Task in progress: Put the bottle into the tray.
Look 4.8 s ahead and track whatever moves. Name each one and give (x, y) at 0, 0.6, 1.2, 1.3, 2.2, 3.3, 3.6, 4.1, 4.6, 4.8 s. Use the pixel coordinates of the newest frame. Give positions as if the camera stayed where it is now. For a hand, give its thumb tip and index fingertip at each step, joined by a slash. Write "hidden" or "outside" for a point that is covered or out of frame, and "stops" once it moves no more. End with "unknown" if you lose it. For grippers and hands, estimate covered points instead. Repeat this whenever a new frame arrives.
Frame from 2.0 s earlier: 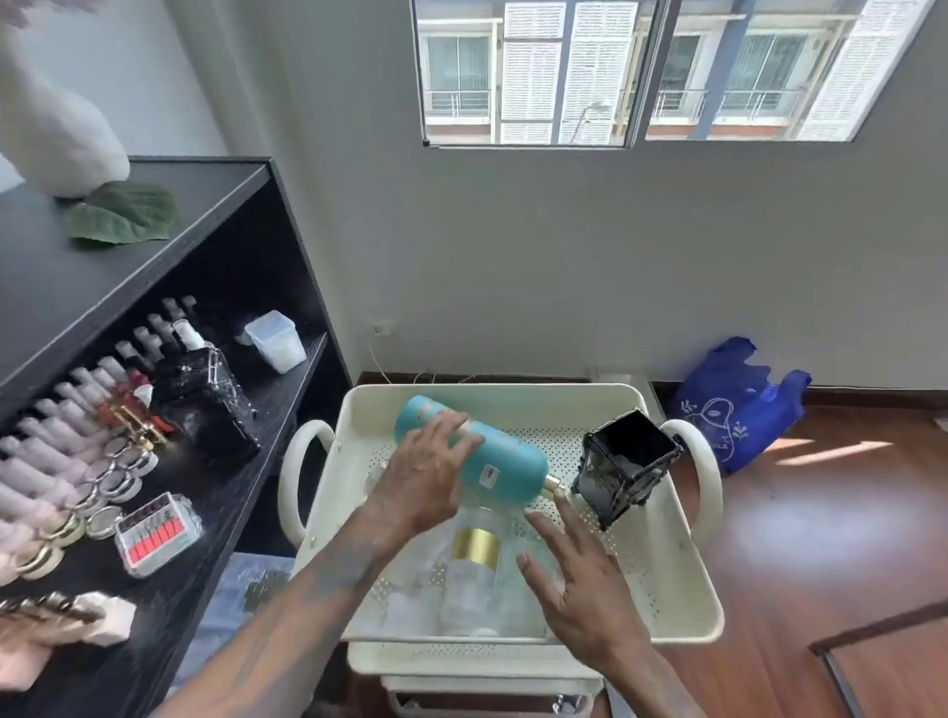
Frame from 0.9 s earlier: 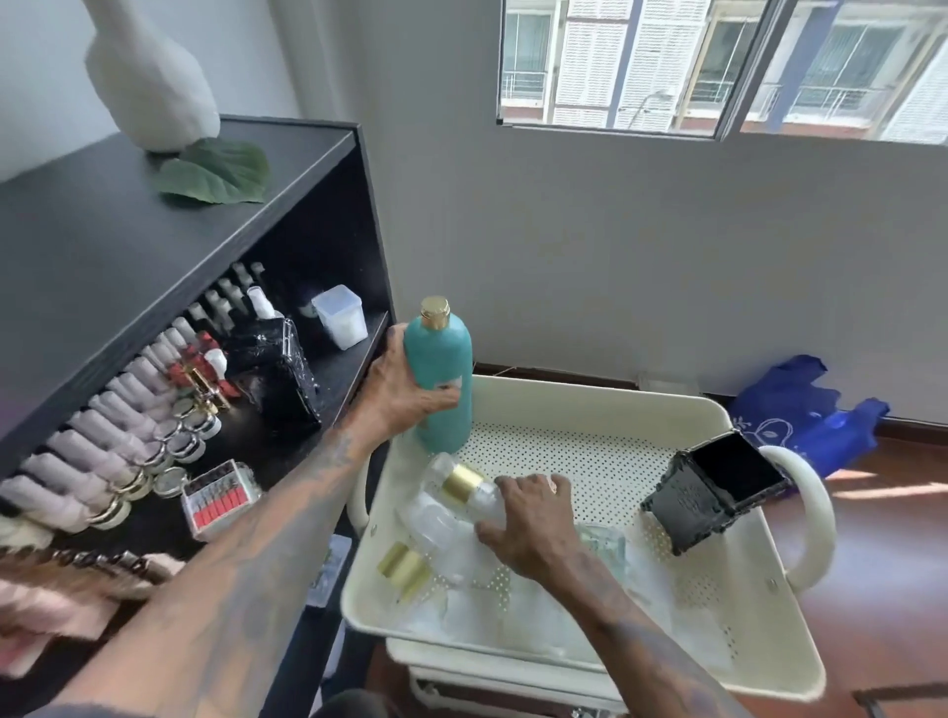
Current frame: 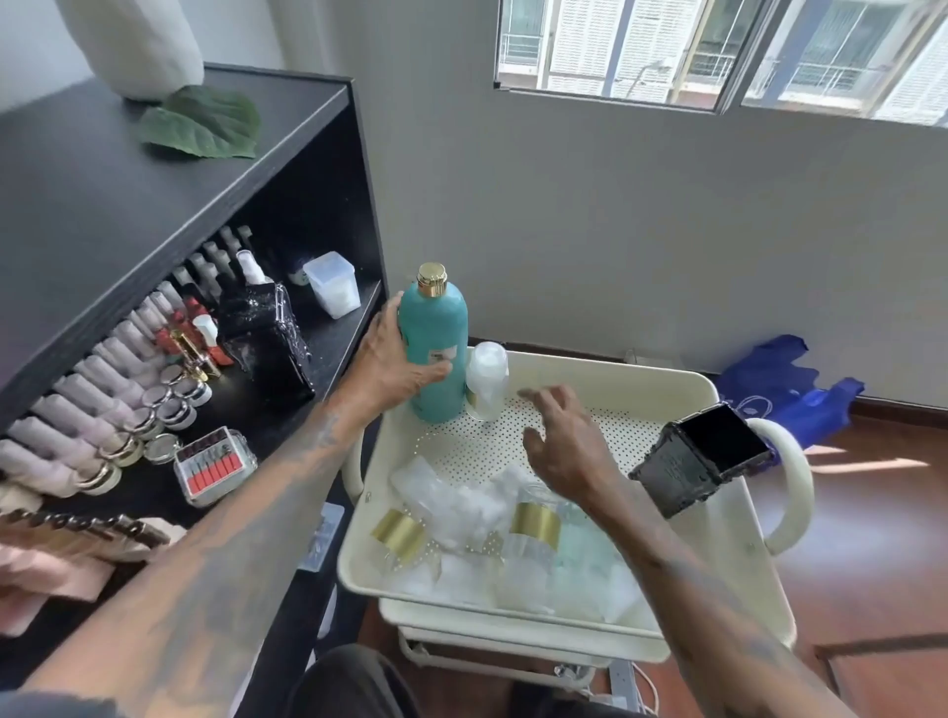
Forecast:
clear pump bottle with gold band: (403, 539) (450, 471) (501, 398) (523, 396) (529, 380) stops
clear pump bottle with gold band: (530, 545) (528, 518) (535, 508) (541, 505) (584, 401) (578, 390) stops
pale green pump bottle: (587, 560) (587, 560) (587, 560) (587, 560) (587, 560) (610, 567) (602, 483) (658, 388) (641, 394) (637, 396)
black square container: (699, 459) (699, 459) (699, 459) (699, 459) (699, 459) (699, 459) (699, 459) (702, 505) stops
left hand: (451, 367)/(407, 298) (434, 520)/(399, 484) (529, 432)/(499, 385) (541, 424)/(518, 381) (521, 415)/(523, 358) (582, 567)/(634, 532) (620, 521)/(614, 449) (669, 417)/(661, 355) (654, 414)/(642, 353) (641, 416)/(641, 346)
right hand: (524, 429)/(516, 382) (511, 517)/(553, 479) (524, 548)/(558, 472) (555, 524)/(572, 459) (582, 382)/(580, 355) (714, 535)/(718, 516) (699, 477)/(705, 386) (688, 536)/(700, 430) (680, 540)/(702, 438) (674, 543)/(697, 441)

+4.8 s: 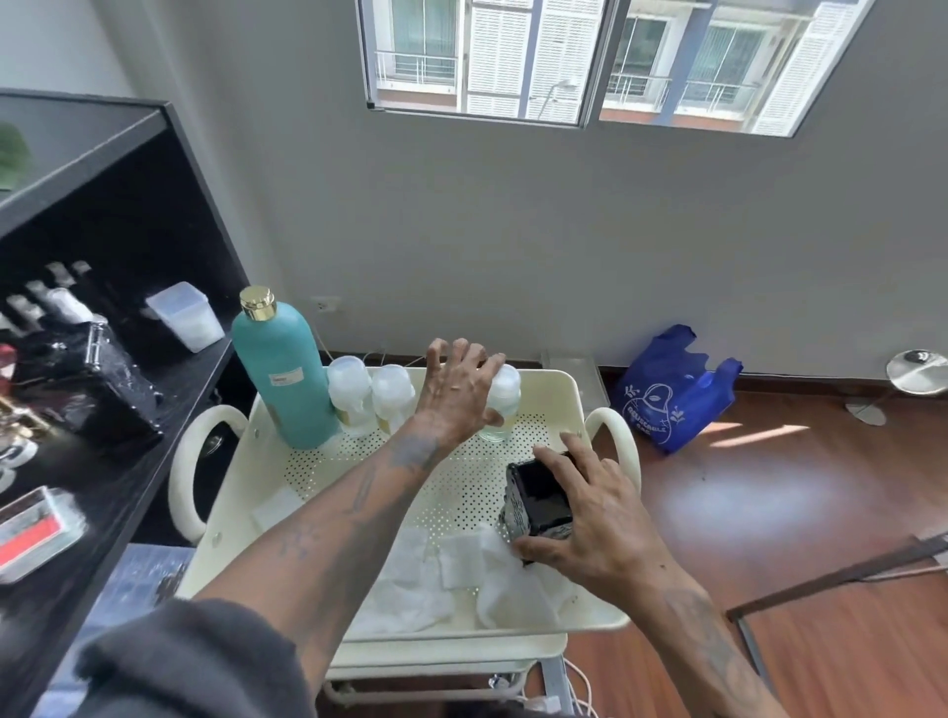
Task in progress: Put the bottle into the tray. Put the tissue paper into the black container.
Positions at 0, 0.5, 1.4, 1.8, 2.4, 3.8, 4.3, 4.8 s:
black square container: (536, 503) (541, 514) (503, 552) (503, 552) (503, 552) (503, 552) (503, 552) (533, 543)
white tissue square: hidden hidden hidden (364, 565) (363, 572) (364, 566) (359, 588) (340, 548)
left hand: (503, 419)/(499, 351) (392, 538)/(391, 508) (339, 571)/(330, 565) (341, 573)/(346, 537) (339, 576)/(341, 570) (342, 566)/(344, 555) (349, 578)/(358, 575) (338, 551)/(329, 585)
right hand: (508, 542)/(533, 439) (558, 527)/(538, 437) (417, 551)/(401, 511) (481, 556)/(431, 552) (459, 573)/(450, 561) (550, 507)/(526, 495) (539, 500)/(558, 536) (567, 568)/(568, 464)

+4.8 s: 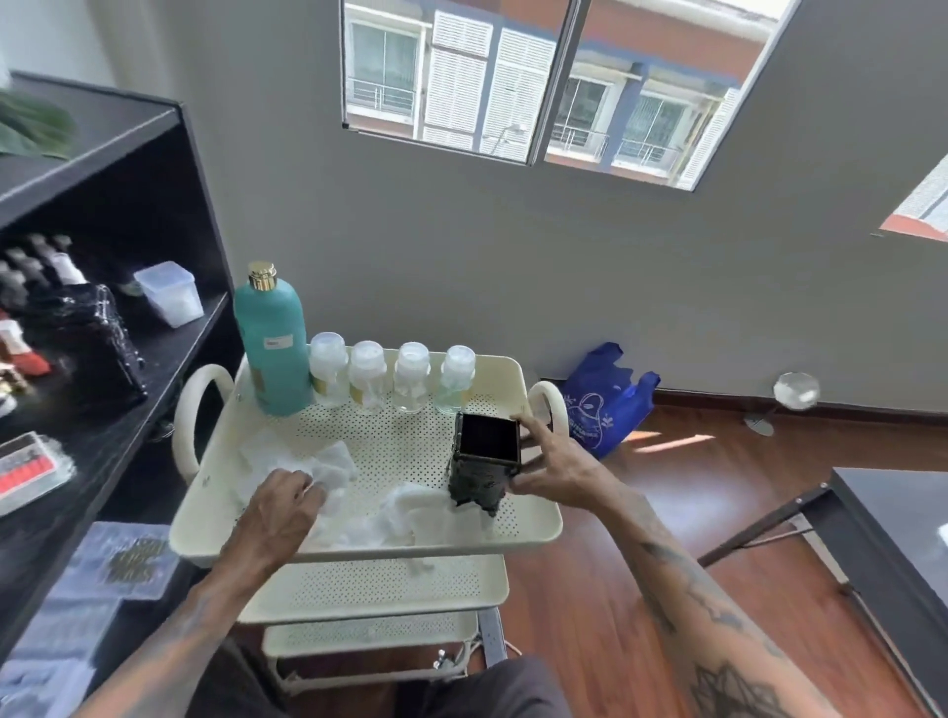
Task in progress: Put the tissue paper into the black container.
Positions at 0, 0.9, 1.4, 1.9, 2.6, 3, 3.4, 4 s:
white tissue square: (320, 483) (505, 397) hidden hidden hidden hidden hidden hidden
white tissue square: hidden hidden hidden hidden (447, 516) (473, 458) (483, 414) hidden
left hand: (318, 485)/(309, 512) (482, 398)/(486, 398) (484, 437)/(474, 437) (411, 468)/(408, 460) (367, 508)/(366, 515) (371, 504)/(373, 502) (375, 499)/(377, 499) (372, 497)/(380, 495)
right hand: (508, 491)/(511, 417) (508, 485)/(504, 420) (505, 485)/(504, 419) (506, 477)/(519, 417) (467, 507)/(463, 508) (490, 456)/(499, 462) (495, 415)/(499, 420) (510, 426)/(506, 448)

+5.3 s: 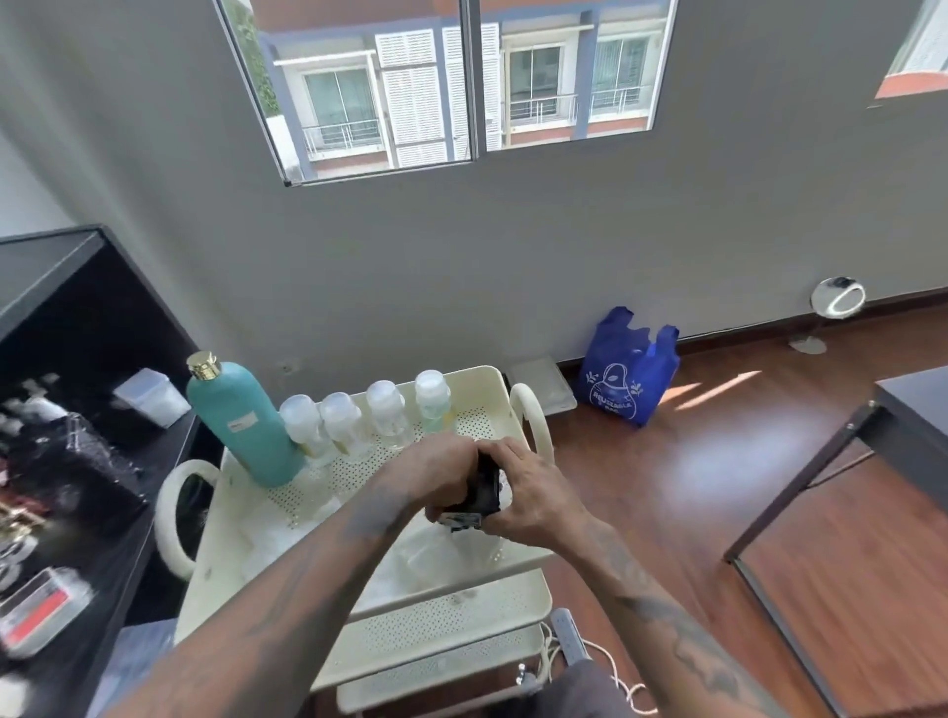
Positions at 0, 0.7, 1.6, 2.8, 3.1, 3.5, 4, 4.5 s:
black square container: (474, 490) (471, 475) (462, 480) (462, 480) (462, 480) (462, 480) (468, 476) (479, 515)
white tissue square: hidden hidden (464, 539) (453, 444) (450, 442) hidden hidden hidden
white tissue square: hidden hidden (359, 568) (358, 565) (361, 565) (358, 564) (349, 534) (480, 458)
left hand: (448, 481)/(455, 485) (437, 561)/(418, 540) (345, 561)/(348, 555) (342, 562)/(346, 558) (342, 560)/(346, 557) (340, 562)/(346, 561) (347, 537)/(342, 537) (466, 467)/(475, 466)
right hand: (482, 517)/(472, 446) (488, 494)/(482, 420) (467, 556)/(490, 534) (476, 448)/(481, 454) (468, 441)/(464, 454) (462, 450)/(474, 456) (487, 503)/(479, 416) (498, 527)/(489, 460)

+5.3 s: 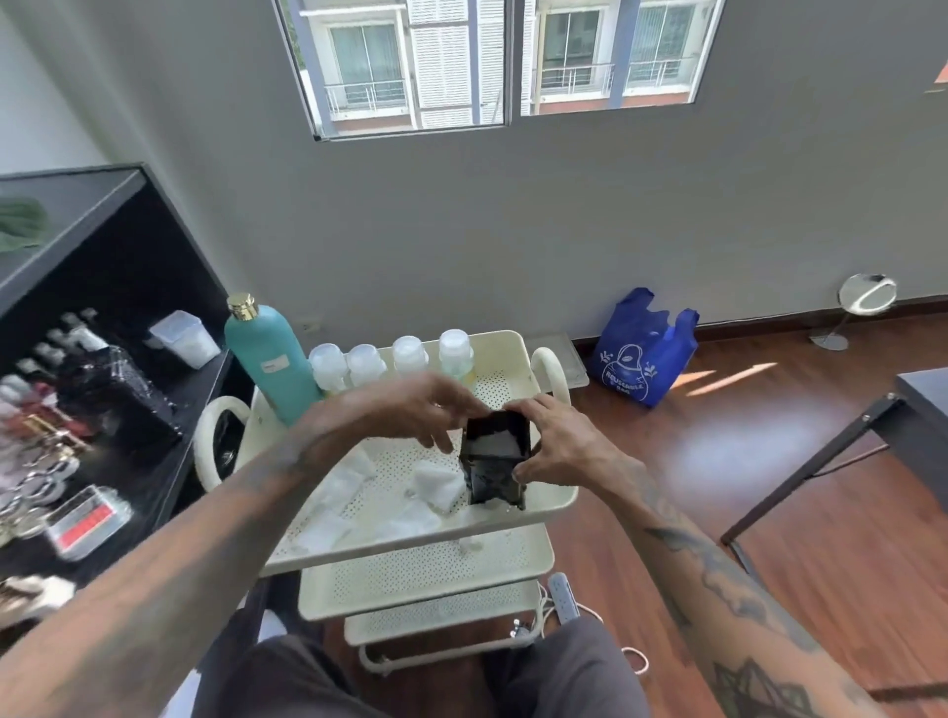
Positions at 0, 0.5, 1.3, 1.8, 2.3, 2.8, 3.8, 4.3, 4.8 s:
black square container: (495, 457) (460, 446) (460, 446) (460, 446) (460, 446) (460, 446) (478, 440) (478, 466) (480, 470)
white tissue square: hidden hidden (441, 505) (426, 519) (422, 507) (476, 407) hidden hidden hidden
left hand: (455, 419)/(489, 418) (404, 531)/(397, 518) (395, 505)/(398, 504) (396, 506)/(398, 505) (392, 509)/(395, 508) (396, 503)/(398, 504) (384, 504)/(394, 507) (369, 551)/(369, 547) (322, 550)/(342, 547)
right hand: (515, 474)/(507, 400) (467, 453)/(463, 449) (447, 504)/(445, 500) (420, 512)/(436, 530) (425, 511)/(416, 503) (488, 410)/(484, 408) (500, 466)/(502, 381) (497, 478)/(495, 402) (499, 492)/(489, 416)

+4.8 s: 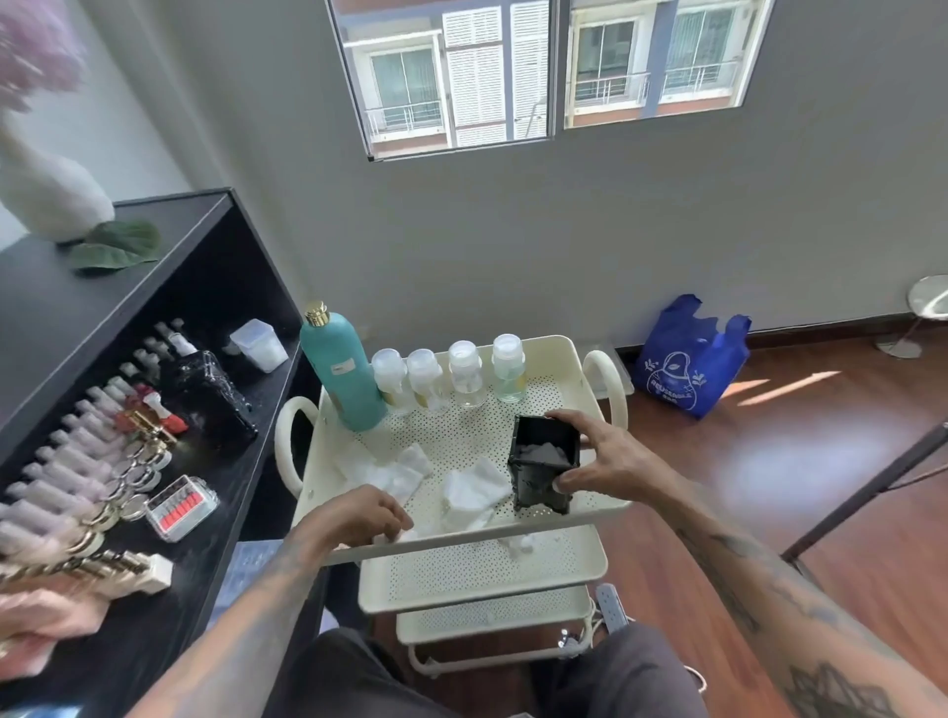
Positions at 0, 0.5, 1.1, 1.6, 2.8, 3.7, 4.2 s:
black square container: (542, 463) (541, 464) (538, 461) (543, 465) (544, 448) (523, 448) (523, 448)
white tissue square: (409, 530) (394, 510) (527, 368) hidden hidden hidden hidden
white tissue square: hidden hidden hidden hidden (475, 499) (443, 478) (408, 476)
left hand: (388, 539)/(406, 536) (406, 490)/(405, 497) (508, 389)/(513, 377) (543, 448)/(531, 471) (465, 521)/(458, 501) (426, 480)/(425, 496) (393, 497)/(393, 484)
right hand: (559, 487)/(547, 415) (558, 488)/(543, 416) (552, 487)/(542, 414) (554, 484)/(545, 408) (562, 471)/(558, 387) (500, 504)/(492, 504) (460, 480)/(464, 489)

